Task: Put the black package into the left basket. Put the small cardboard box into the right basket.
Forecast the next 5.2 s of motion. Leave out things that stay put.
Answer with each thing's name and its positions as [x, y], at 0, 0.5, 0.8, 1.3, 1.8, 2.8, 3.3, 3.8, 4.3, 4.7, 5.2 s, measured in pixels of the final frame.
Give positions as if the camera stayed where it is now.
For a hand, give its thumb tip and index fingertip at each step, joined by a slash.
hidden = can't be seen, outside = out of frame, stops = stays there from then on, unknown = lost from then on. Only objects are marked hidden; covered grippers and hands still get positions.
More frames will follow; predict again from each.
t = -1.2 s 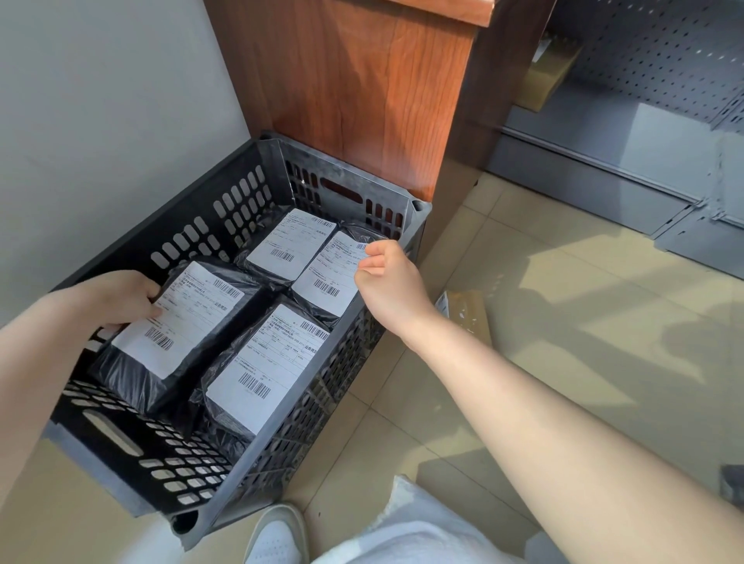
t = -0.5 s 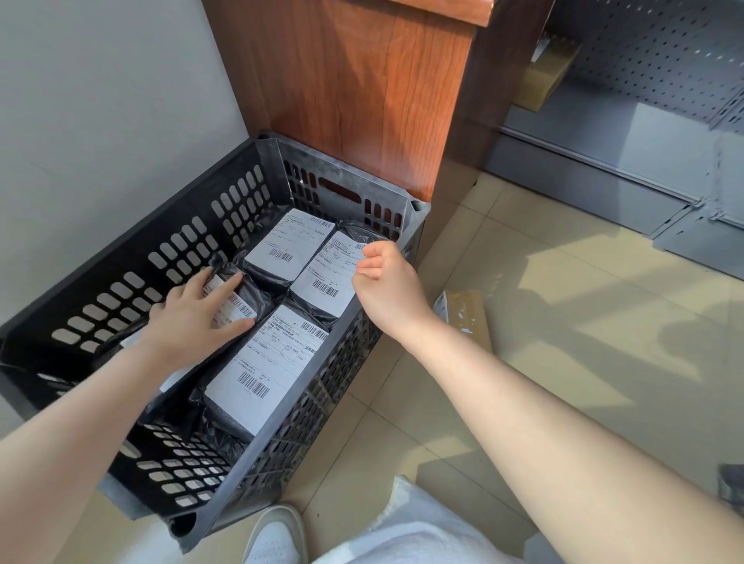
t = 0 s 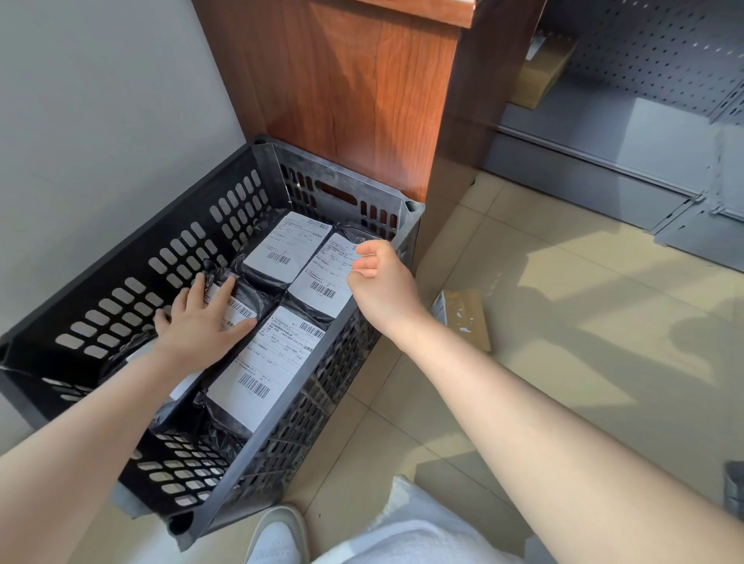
small cardboard box with white label: [464, 319] [464, 319] [464, 319] [464, 319] [473, 318] [526, 307] [685, 318] outside outside outside outside
left hand: [253, 317]/[230, 277] [309, 248]/[291, 221] [436, 236]/[420, 203] [427, 329]/[408, 317] [449, 337]/[460, 338] [506, 322]/[499, 291] [606, 367]/[647, 311] outside outside outside outside
right hand: [356, 273]/[356, 248] [394, 252]/[392, 230] [454, 258]/[452, 246] [498, 337]/[496, 340] [464, 354]/[477, 329] [536, 299]/[526, 301] [680, 341]/[647, 324] outside unknown

